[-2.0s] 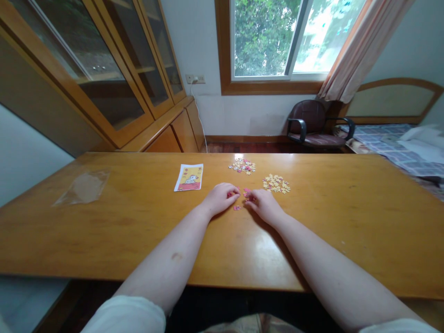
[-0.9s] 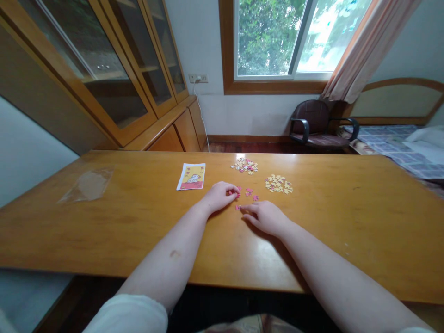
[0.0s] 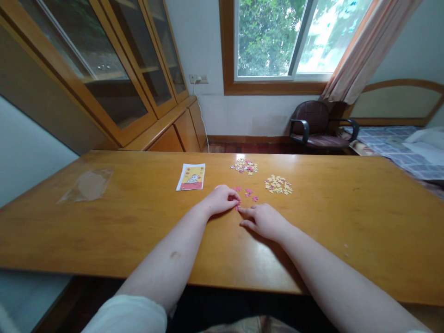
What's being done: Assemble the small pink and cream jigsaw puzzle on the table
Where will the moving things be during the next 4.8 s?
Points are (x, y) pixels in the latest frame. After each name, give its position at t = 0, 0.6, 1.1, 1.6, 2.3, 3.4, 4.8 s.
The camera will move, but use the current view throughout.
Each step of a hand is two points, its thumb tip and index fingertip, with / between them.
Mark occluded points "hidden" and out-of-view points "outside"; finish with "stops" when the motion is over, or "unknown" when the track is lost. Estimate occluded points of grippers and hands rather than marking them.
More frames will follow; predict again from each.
left hand: (238, 202)/(240, 204) (239, 203)/(241, 204) (238, 203)/(241, 204) (238, 203)/(240, 203) (234, 193)/(236, 192) (239, 199)/(238, 199) (238, 200)/(240, 201)

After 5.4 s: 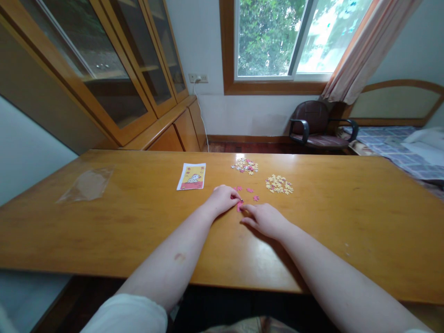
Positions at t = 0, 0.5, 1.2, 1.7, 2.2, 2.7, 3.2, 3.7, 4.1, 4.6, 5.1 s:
pink puzzle piece: hidden hidden (232, 197) (231, 198) (232, 198) (239, 197) (246, 206) (254, 208) stops
left hand: (238, 201)/(241, 201) (237, 201)/(239, 202) (230, 193)/(231, 193) (232, 198)/(230, 198) (230, 201)/(229, 201) (239, 199)/(238, 198) (245, 205)/(242, 201) (240, 210)/(238, 202) (237, 211)/(237, 204) (233, 197)/(233, 196) (230, 192)/(230, 191)
right hand: (242, 220)/(240, 210) (242, 221)/(241, 211) (242, 221)/(242, 209) (243, 217)/(243, 208) (245, 212)/(246, 205) (250, 207)/(247, 199) (248, 208)/(247, 204) (258, 208)/(255, 208) (258, 209)/(255, 209) (259, 198)/(260, 201) (263, 195)/(260, 195)

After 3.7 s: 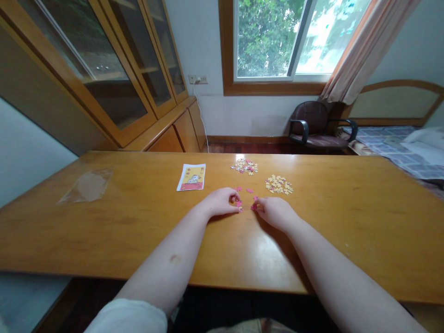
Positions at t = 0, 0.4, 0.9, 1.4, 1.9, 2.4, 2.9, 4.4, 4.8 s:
left hand: (240, 211)/(238, 203) (237, 212)/(237, 204) (233, 198)/(233, 196) (230, 193)/(230, 192) (250, 211)/(252, 212) (248, 219)/(253, 218) (248, 218)/(256, 212) (241, 199)/(243, 201) (229, 191)/(229, 187)
right hand: (258, 208)/(255, 208) (258, 210)/(255, 209) (259, 199)/(260, 201) (263, 195)/(260, 196) (256, 199)/(255, 199) (257, 200)/(254, 196) (254, 202)/(254, 202) stops

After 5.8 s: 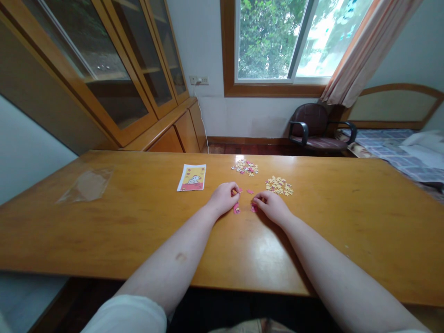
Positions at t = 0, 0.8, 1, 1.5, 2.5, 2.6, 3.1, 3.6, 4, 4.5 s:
pink puzzle piece: (239, 194) (250, 196) (250, 198) (254, 197) (254, 202) stops
left hand: (237, 195)/(238, 195) (248, 199)/(249, 198) (246, 198)/(246, 201) (245, 199)/(247, 200) (248, 215)/(255, 212) (248, 214)/(255, 212) (247, 210)/(254, 208) (229, 192)/(229, 190) (228, 193)/(232, 193) (230, 195)/(231, 194)
right hand: (254, 200)/(254, 204) (251, 198)/(252, 203) (252, 198)/(252, 205) (256, 196)/(257, 201) (256, 201)/(257, 204) (256, 202)/(257, 203) (256, 203)/(252, 205) (248, 211)/(251, 204) (250, 207)/(251, 203) (253, 201)/(254, 202)

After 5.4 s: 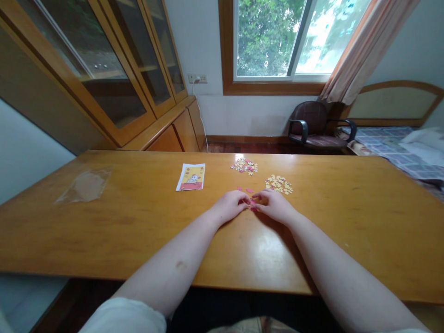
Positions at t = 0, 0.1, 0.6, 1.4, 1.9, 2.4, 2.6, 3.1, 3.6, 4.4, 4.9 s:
left hand: (248, 206)/(250, 205) (248, 206)/(249, 206) (250, 208)/(252, 208) (250, 208)/(248, 208) (249, 207)/(249, 208) (236, 196)/(236, 185) (236, 193)/(238, 189) (233, 192)/(234, 192) (232, 192)/(234, 193) (232, 193)/(234, 191) (245, 193)/(247, 196)

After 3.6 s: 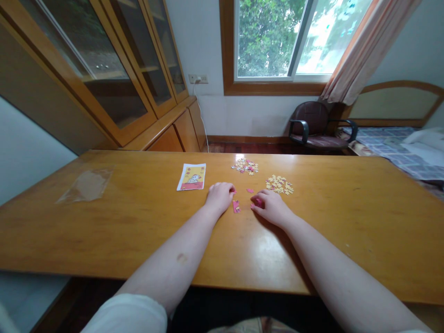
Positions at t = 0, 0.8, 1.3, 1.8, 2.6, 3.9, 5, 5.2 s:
pink puzzle piece: (234, 191) (234, 190) (246, 193) (248, 197) (242, 210) stops
pink puzzle piece: (250, 191) (250, 191) (250, 191) (250, 191) (250, 191) (250, 191) (246, 204) (246, 204)
left hand: (233, 193)/(234, 193) (232, 193)/(235, 191) (246, 193)/(248, 196) (250, 196)/(247, 196) (234, 201)/(235, 202) (236, 205)/(235, 205) (243, 210)/(241, 208) (243, 210)/(241, 209)
right hand: (253, 207)/(252, 203) (252, 207)/(250, 203) (253, 201)/(251, 198) (250, 204)/(248, 201) (243, 211)/(242, 213) (252, 200)/(250, 201) (248, 204)/(247, 203) (248, 204)/(246, 203)

